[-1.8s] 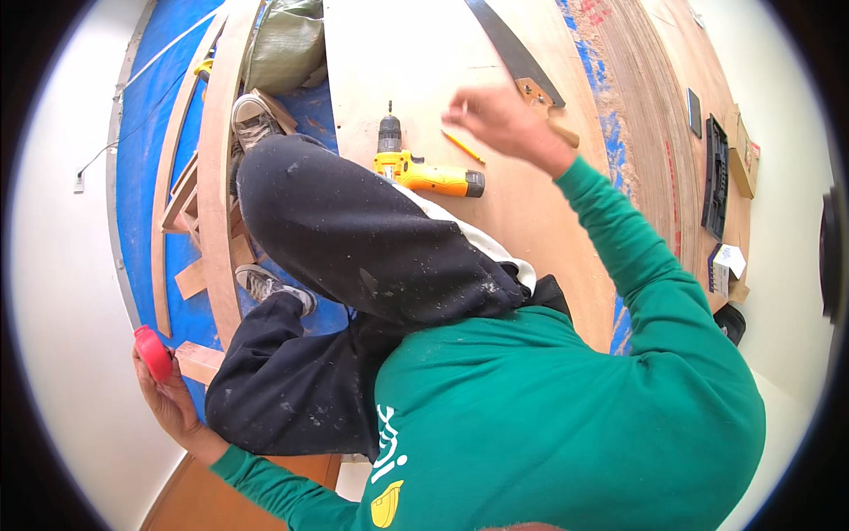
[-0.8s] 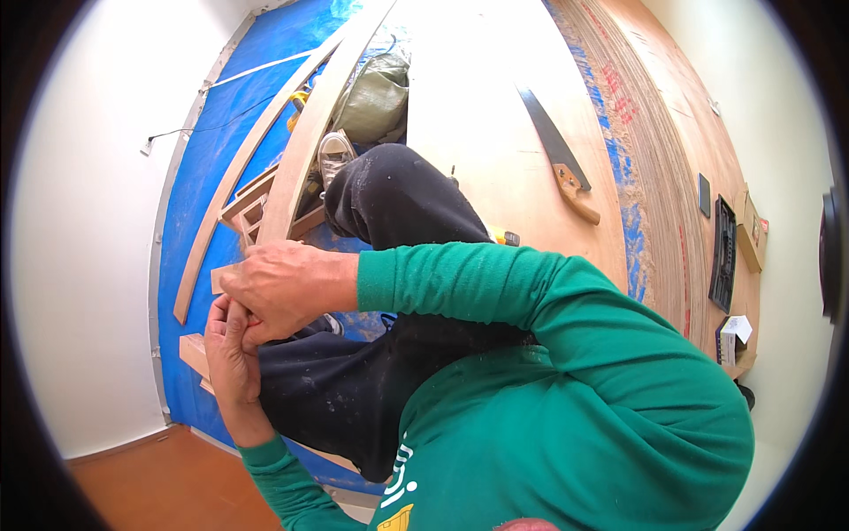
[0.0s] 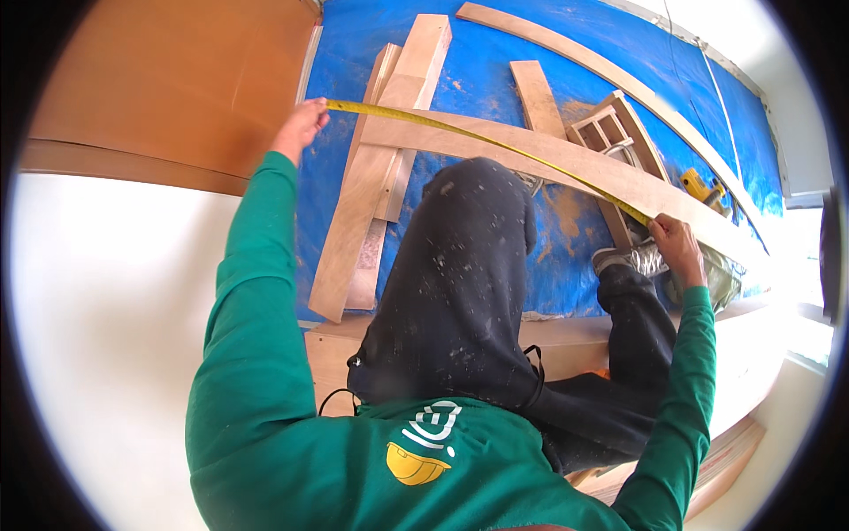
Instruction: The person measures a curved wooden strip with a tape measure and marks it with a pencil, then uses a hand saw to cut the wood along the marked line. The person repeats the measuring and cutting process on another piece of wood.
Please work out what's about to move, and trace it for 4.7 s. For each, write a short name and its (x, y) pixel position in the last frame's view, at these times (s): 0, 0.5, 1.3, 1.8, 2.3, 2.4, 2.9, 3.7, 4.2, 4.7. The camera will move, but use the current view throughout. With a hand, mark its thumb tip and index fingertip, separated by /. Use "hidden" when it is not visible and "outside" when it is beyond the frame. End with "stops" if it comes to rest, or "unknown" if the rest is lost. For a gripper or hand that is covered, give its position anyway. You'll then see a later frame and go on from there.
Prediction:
red tape measure: (657, 226) (659, 205) (665, 192) (675, 197) (668, 204) (672, 198) (669, 202) (670, 203) (665, 202) (663, 200)
yellow pencil: hidden hidden hidden (669, 187) (664, 194) (663, 196) (655, 205) (650, 191) (644, 189) (643, 189)
left hand: (324, 95)/(325, 99) (368, 113)/(364, 116) (632, 185)/(643, 172) (652, 189)/(659, 183) (656, 185)/(660, 182) (655, 185)/(659, 182) (658, 187)/(660, 183) (656, 184)/(658, 182) stops
right hand: (653, 221)/(656, 229) (655, 203)/(660, 213) (655, 182)/(669, 190) (661, 189)/(676, 192) (687, 198)/(678, 193) (668, 200)/(663, 184) (666, 203)/(648, 191) (637, 183)/(640, 182) stops

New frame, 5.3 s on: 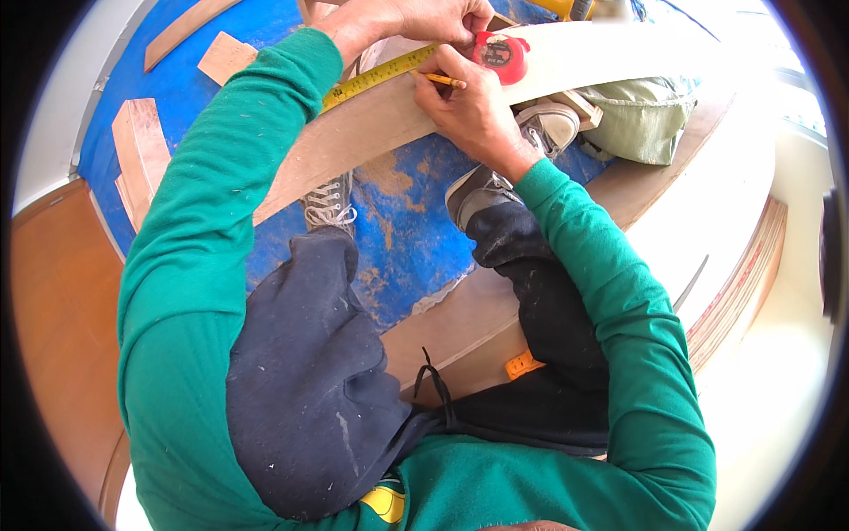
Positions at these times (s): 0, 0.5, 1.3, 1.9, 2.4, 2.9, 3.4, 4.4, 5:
red tape measure: (501, 57) (501, 54) (451, 99) (481, 105) (533, 108) (508, 79) (506, 75) (504, 81) (518, 127)
yellow pencil: (440, 80) (461, 89) (486, 90) (502, 95) (547, 62) (487, 137) (480, 134) (479, 137) (536, 131)
left hand: (462, 39)/(471, 35) (466, 40)/(475, 37) (337, 141)/(327, 144) (403, 125)/(400, 113) (500, 93)/(502, 78) (508, 110)/(504, 91) (506, 108)/(503, 87) (506, 112)/(499, 92) (504, 106)/(513, 89)
right hand: (419, 85)/(428, 75) (431, 83)/(426, 72) (468, 86)/(468, 80) (482, 98)/(488, 91) (529, 98)/(527, 72) (461, 139)/(459, 129) (456, 139)/(456, 128) (456, 137)/(452, 130) (499, 134)/(521, 103)

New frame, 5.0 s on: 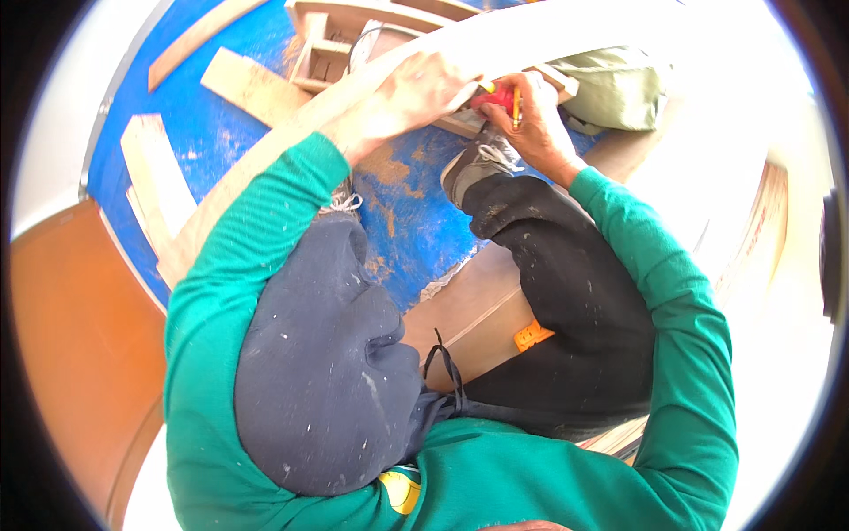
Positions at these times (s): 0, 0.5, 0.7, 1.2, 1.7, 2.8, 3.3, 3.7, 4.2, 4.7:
red tape measure: (495, 98) (495, 281) (645, 428) (598, 391) (589, 393) (589, 393) hidden hidden hidden hidden
yellow pencil: (516, 105) (574, 232) (727, 386) (608, 386) (614, 366) (457, 240) (423, 228) (415, 224) stops
hand saw with wooden handle: hidden (696, 288) (696, 288) (696, 288) (696, 288) (329, 115) (332, 135) stops
long wide wooden strip: (405, 66) (405, 66) (405, 66) (405, 66) (405, 66) (373, 63) (347, 106) (360, 97) stops
left hand: (481, 83)/(488, 68) (319, 242)/(335, 231) (272, 306)/(318, 274) (627, 408)/(654, 406) (620, 313)/(689, 280) (237, 163)/(224, 123) (293, 176)/(262, 120) (321, 136)/(297, 91) (312, 129)/(290, 88) (312, 131)/(291, 88)
right hand: (482, 112)/(498, 82) (490, 281)/(503, 202) (657, 470)/(692, 332) (597, 377)/(603, 368) (606, 355)/(626, 355) (429, 216)/(418, 225) (405, 216)/(400, 219) (394, 213)/(390, 215) stops

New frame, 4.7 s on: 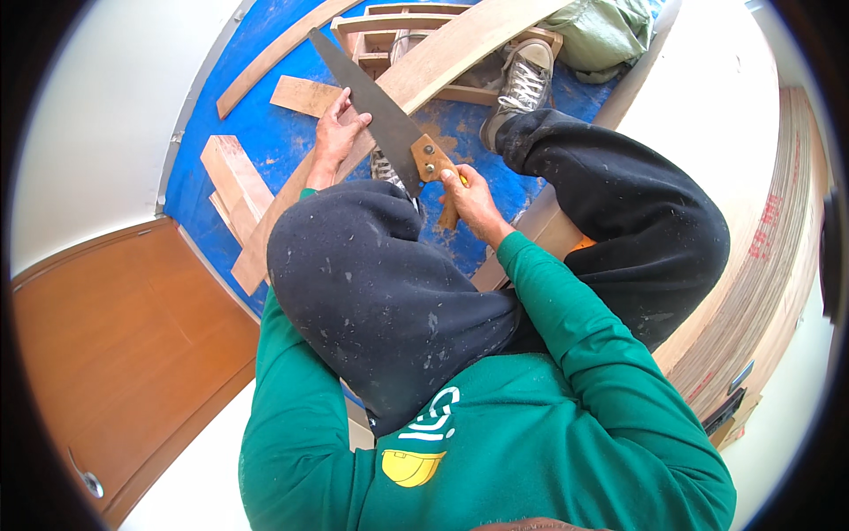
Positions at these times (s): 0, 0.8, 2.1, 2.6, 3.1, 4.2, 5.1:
yellow pencil: (463, 179) (462, 178) (474, 174) (402, 83) (404, 98) hidden hidden
hand saw with wooden handle: (387, 125) (388, 123) (392, 126) (402, 120) (405, 118) (373, 116) (452, 90)
left hand: (370, 118)/(347, 90) (370, 118)/(350, 89) (382, 124)/(354, 90) (391, 124)/(359, 88) (393, 121)/(360, 87) (338, 102)/(334, 98) (316, 195)/(300, 187)
right hand: (442, 171)/(441, 175) (443, 171)/(442, 174) (458, 162)/(459, 165) (390, 85)/(392, 79) (405, 105)/(410, 102) (727, 235)/(728, 228) (506, 173)/(513, 178)

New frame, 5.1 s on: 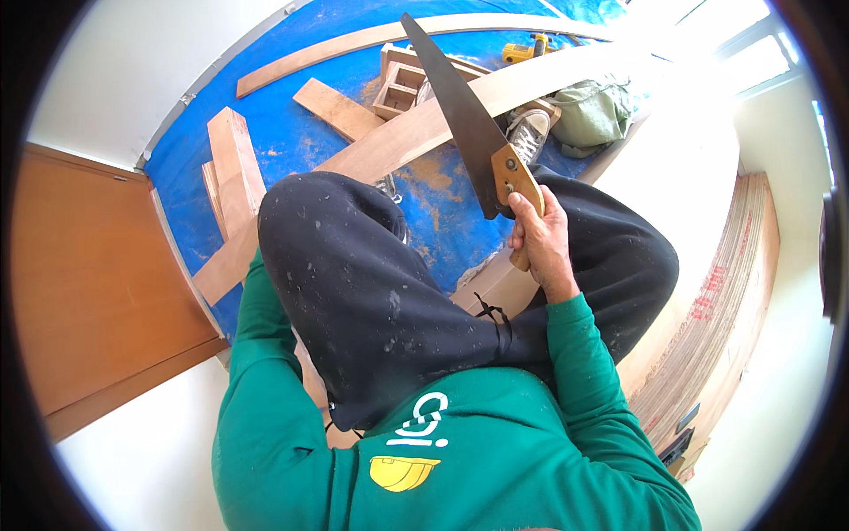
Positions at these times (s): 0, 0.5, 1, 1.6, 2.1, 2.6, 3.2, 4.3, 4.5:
hand saw with wooden handle: (474, 130) (433, 185) (421, 199) (430, 220) (442, 195) (428, 220) (424, 208) (371, 159) (363, 149)
long wide wooden strip: (427, 125) (398, 145) stops
left hand: (313, 195)/(296, 184) (314, 208)/(303, 196) (368, 143)/(363, 153) (369, 147)/(372, 144) (368, 142)/(365, 144) (368, 143)/(368, 144) (367, 134)/(368, 143) (343, 192)/(321, 194) (340, 189)/(319, 196)
right hand: (512, 195)/(514, 203) (482, 242)/(495, 238) (467, 259)/(477, 233) (484, 299)/(482, 251) (494, 277)/(493, 232) (485, 291)/(477, 246) (482, 265)/(472, 222) (413, 189)/(404, 158) (398, 174)/(390, 145)

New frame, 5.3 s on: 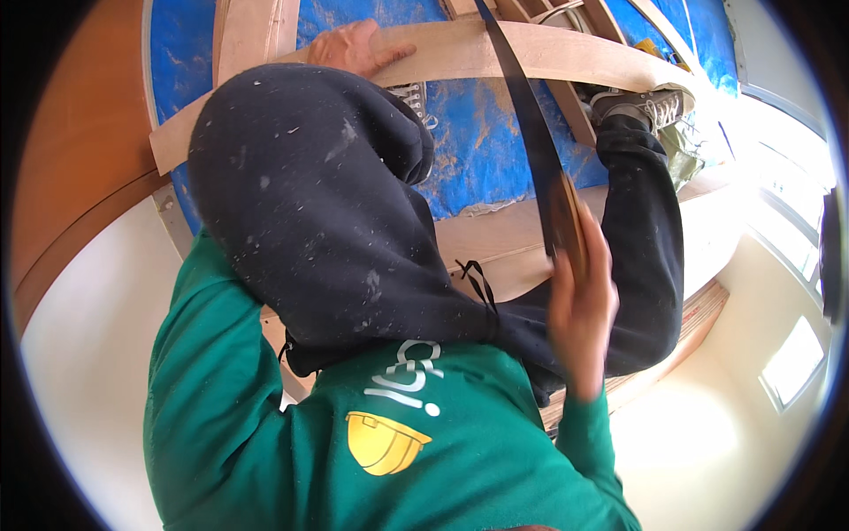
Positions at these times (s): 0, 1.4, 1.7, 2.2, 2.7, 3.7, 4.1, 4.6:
hand saw with wooden handle: (536, 135) (533, 113) (502, 35) (499, 34) (498, 39) (540, 155) (502, 46) (500, 41)
right hand: (566, 242)/(583, 195) (563, 211)/(584, 164) (525, 100)/(539, 64) (513, 79)/(524, 47) (519, 116)/(535, 76) (564, 264)/(587, 219) (525, 114)/(538, 77) (507, 82)/(520, 54)

